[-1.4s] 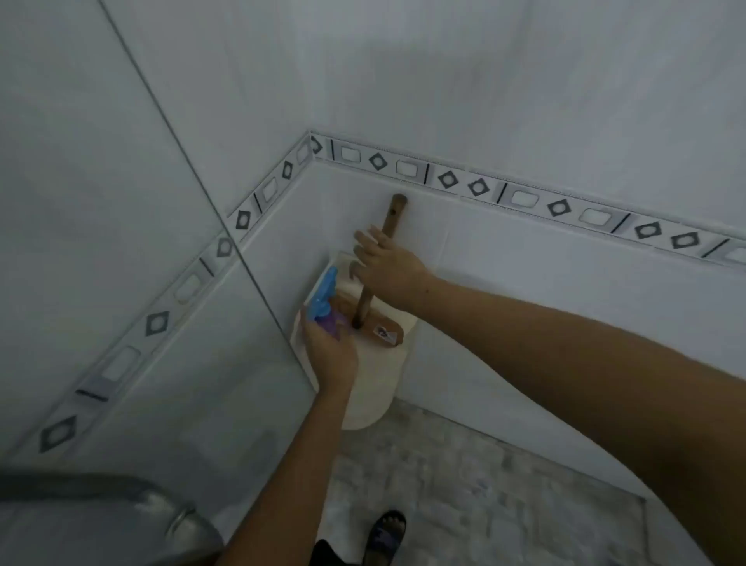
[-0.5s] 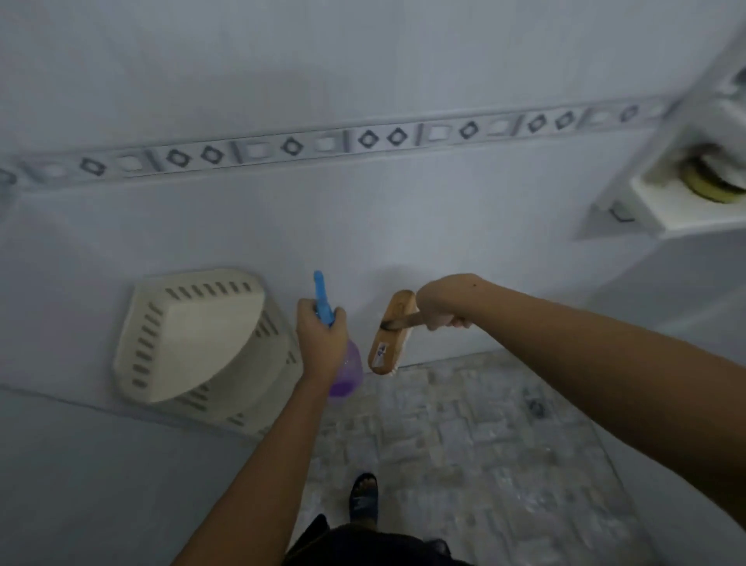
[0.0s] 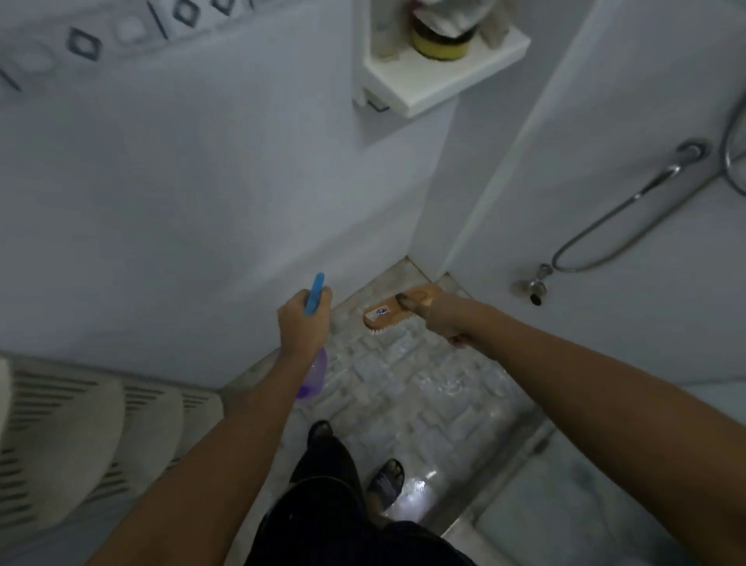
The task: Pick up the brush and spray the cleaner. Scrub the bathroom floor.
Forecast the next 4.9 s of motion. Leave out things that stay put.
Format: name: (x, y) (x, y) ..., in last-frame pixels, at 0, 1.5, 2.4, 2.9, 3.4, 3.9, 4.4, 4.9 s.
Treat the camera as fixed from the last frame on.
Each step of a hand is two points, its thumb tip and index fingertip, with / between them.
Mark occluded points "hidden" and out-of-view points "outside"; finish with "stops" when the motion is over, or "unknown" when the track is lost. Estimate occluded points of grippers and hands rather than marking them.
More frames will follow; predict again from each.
wooden scrub brush with handle: (403, 305) (363, 342) (345, 318) (350, 332) (366, 337) (386, 336) (391, 300) (381, 307)
purple spray bottle with blue nozzle: (311, 344) (317, 350) (311, 350) (310, 351) (319, 355) (336, 341) stops
left hand: (323, 290)/(316, 316) (329, 332)/(323, 341) (320, 332)/(317, 340) (318, 333)/(315, 340) (330, 337)/(323, 347) (349, 326)/(343, 333) (347, 322)/(342, 327) (348, 322)/(342, 326)
right hand: (437, 318)/(416, 298) (373, 352)/(377, 357) (351, 329)/(354, 338) (358, 344)/(360, 355) (373, 350)/(375, 360) (391, 346)/(392, 358) (391, 310)/(392, 319) (385, 316)/(388, 326)

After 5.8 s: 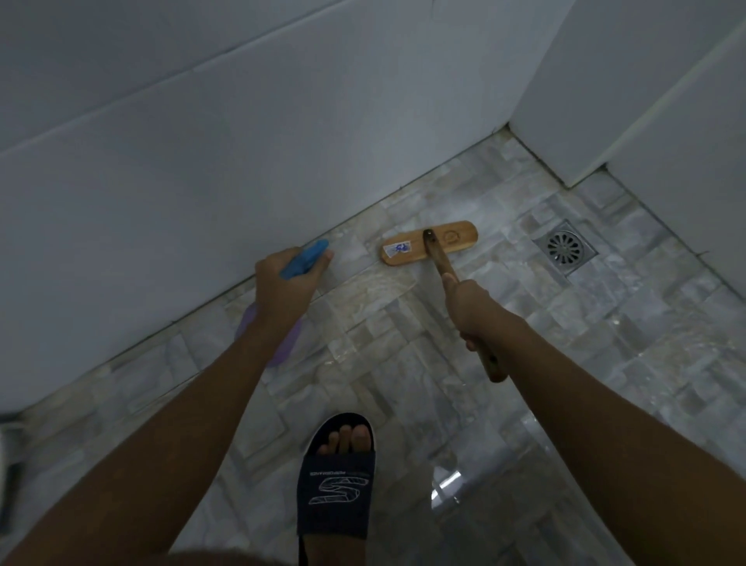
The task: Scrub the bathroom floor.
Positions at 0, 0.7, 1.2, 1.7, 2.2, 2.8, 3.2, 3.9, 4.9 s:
wooden scrub brush with handle: (431, 242) (361, 224) (358, 271) (384, 314) (362, 247) (518, 272) (520, 247) (495, 166) (536, 229)
purple spray bottle with blue nozzle: (283, 307) (278, 308) (271, 308) (272, 311) (280, 314) (395, 261) (403, 243) (369, 233) (363, 227)
left hand: (327, 253)/(308, 280) (304, 254)/(294, 272) (289, 256)/(283, 274) (291, 260)/(283, 284) (316, 266)/(297, 286) (445, 237)/(420, 242) (456, 223)/(429, 226) (388, 193)/(382, 207) (383, 185)/(378, 197)
right hand: (447, 272)/(454, 301) (380, 245)/(388, 269) (383, 294)/(389, 319) (412, 351)/(416, 384) (382, 272)/(391, 301) (534, 304)/(526, 334) (528, 274)/(520, 303) (506, 194)/(497, 209) (556, 257)/(558, 291)

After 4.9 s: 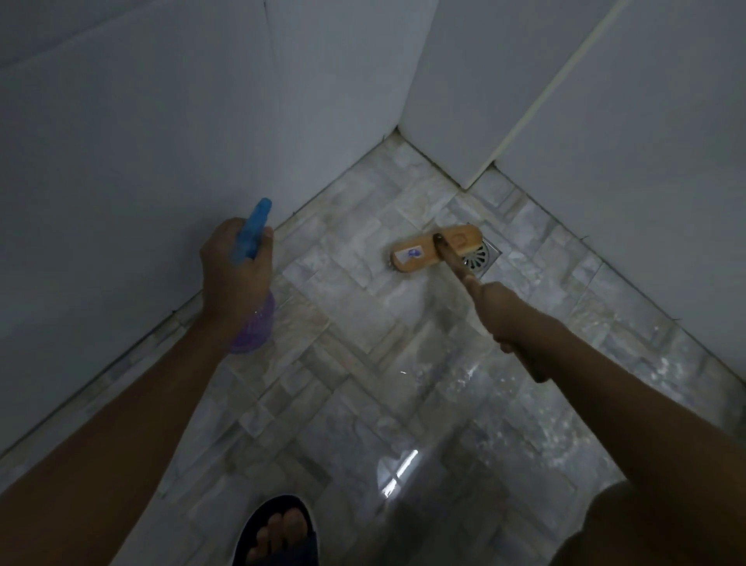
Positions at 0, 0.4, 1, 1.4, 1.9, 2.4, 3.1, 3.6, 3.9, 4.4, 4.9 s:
wooden scrub brush with handle: (442, 246) (399, 172) (403, 168) (395, 161) (327, 217) (305, 228) (235, 290) (214, 319) (294, 350) (406, 433) (404, 446)
purple spray bottle with blue nozzle: (248, 282) (241, 280) (244, 275) (241, 275) (217, 338) (157, 402) (132, 422) (128, 425) (166, 421) (290, 456) (281, 438)
left hand: (264, 229)/(260, 244) (255, 222)/(252, 237) (263, 219)/(260, 226) (260, 220)/(256, 226) (248, 283)/(235, 304) (178, 347)/(169, 371) (124, 370)/(125, 389) (121, 369)/(129, 391) (178, 372)/(178, 380) (344, 385)/(314, 426) (328, 376)/(310, 396)
right hand: (464, 275)/(472, 307) (418, 189)/(430, 219) (425, 183)/(440, 214) (418, 181)/(432, 210) (345, 247)/(357, 276) (328, 254)/(343, 276) (274, 317)/(285, 318) (258, 362)/(266, 378) (307, 393)/(302, 422) (423, 479)/(417, 505) (418, 492)/(412, 515)

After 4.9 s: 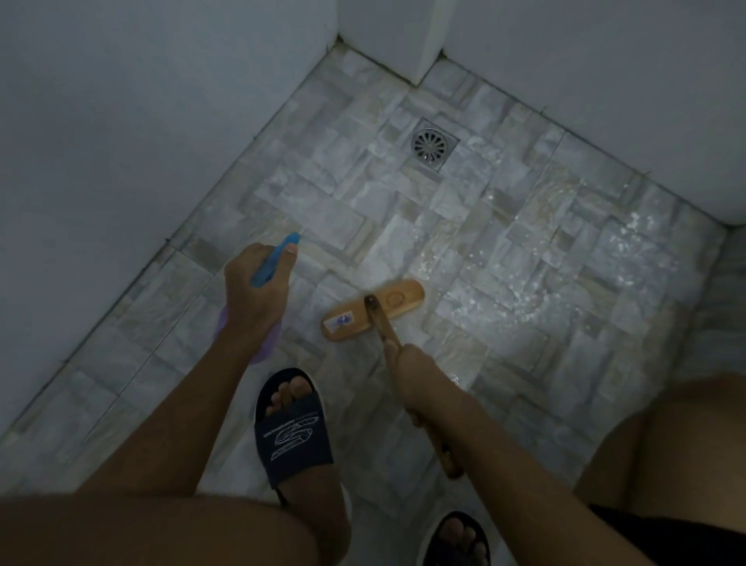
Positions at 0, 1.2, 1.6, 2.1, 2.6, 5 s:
wooden scrub brush with handle: (374, 308) (440, 241) (461, 241) (497, 147) (530, 88) (452, 105)
purple spray bottle with blue nozzle: (261, 302) (335, 246) (364, 161) (367, 122) stops
left hand: (289, 246)/(282, 271) (379, 204)/(355, 226) (398, 120)/(380, 140) (390, 72)/(375, 90) (391, 72)/(377, 87) (392, 74)/(383, 86)
right hand: (388, 337)/(392, 363) (436, 268)/(424, 299) (456, 272)/(443, 300) (489, 174)/(473, 194) (517, 128)/(503, 132) (448, 148)/(445, 155)

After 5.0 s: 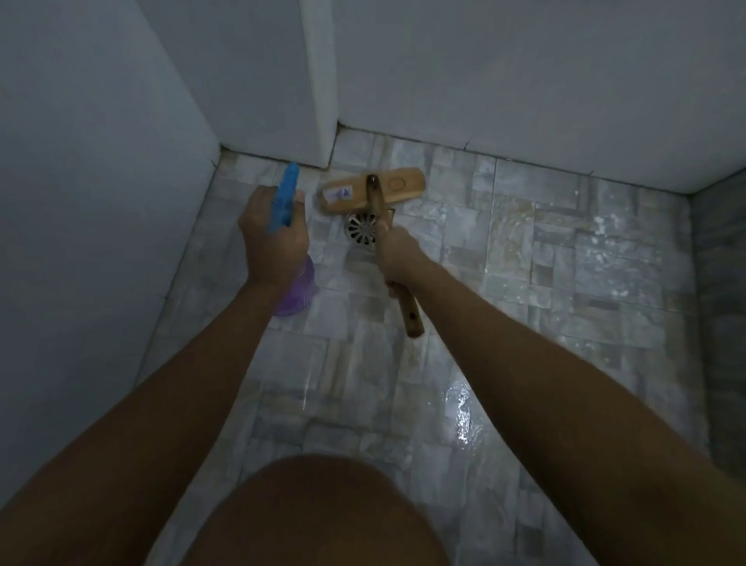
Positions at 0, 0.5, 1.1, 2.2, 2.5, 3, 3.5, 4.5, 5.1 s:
wooden scrub brush with handle: (374, 190) (376, 267) (413, 341) (459, 333) (590, 412) (567, 481) (563, 470) (548, 382) (535, 399)
purple spray bottle with blue nozzle: (288, 247) (257, 306) (247, 329) (282, 332) (388, 330) (453, 352) (459, 351) (480, 304) (477, 285)
left hand: (295, 194)/(290, 207) (281, 251)/(268, 265) (268, 277)/(258, 295) (360, 305)/(331, 315) (461, 327)/(421, 333) (521, 374)/(484, 359) (516, 362)/(486, 352) (524, 276)/(501, 290) (520, 250)/(501, 262)
right hand: (388, 238)/(387, 240) (391, 299)/(389, 317) (429, 389)/(435, 413) (466, 376)/(453, 405) (591, 462)/(566, 495) (571, 535)/(541, 559) (562, 522)/(531, 538) (545, 426)/(525, 440) (534, 449)/(518, 469)

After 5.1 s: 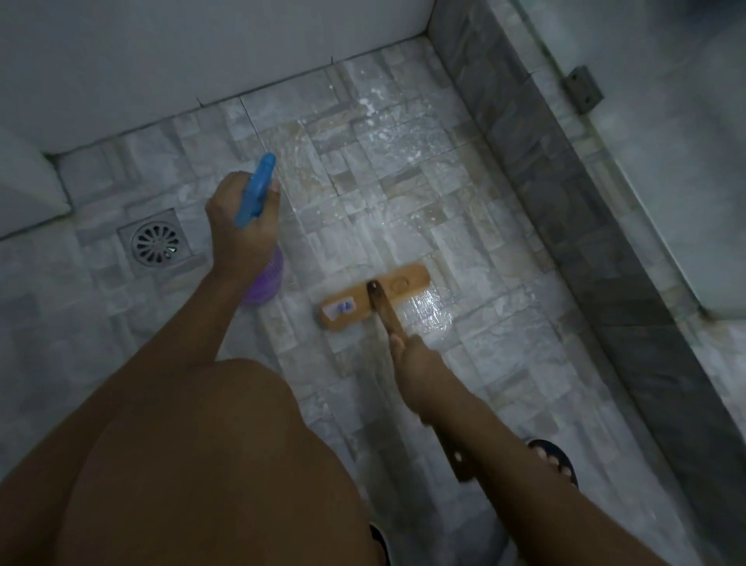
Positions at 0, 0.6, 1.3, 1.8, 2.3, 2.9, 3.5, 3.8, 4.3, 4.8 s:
wooden scrub brush with handle: (377, 294) (378, 296) (434, 228) (511, 283) (511, 231) (459, 174) (426, 210) (404, 211) (342, 189) (317, 184)
purple spray bottle with blue nozzle: (258, 237) (255, 233) (261, 226) (320, 233) (393, 240) (314, 209) (284, 223) (276, 244) (240, 254) (229, 261)
left hand: (269, 183)/(263, 204) (270, 180)/(263, 198) (287, 171)/(273, 189) (359, 195)/(346, 209) (449, 212)/(424, 219) (353, 165)/(333, 185) (327, 180)/(309, 203) (315, 194)/(295, 217) (282, 191)/(260, 225) (238, 197)/(232, 229)
right hand: (392, 333)/(398, 354) (399, 337)/(407, 361) (450, 256)/(449, 283) (521, 319)/(515, 349) (524, 258)/(521, 293) (471, 198)/(472, 232) (444, 235)/(450, 266) (423, 236)/(432, 268) (356, 210)/(368, 237) (335, 209)/(344, 231)

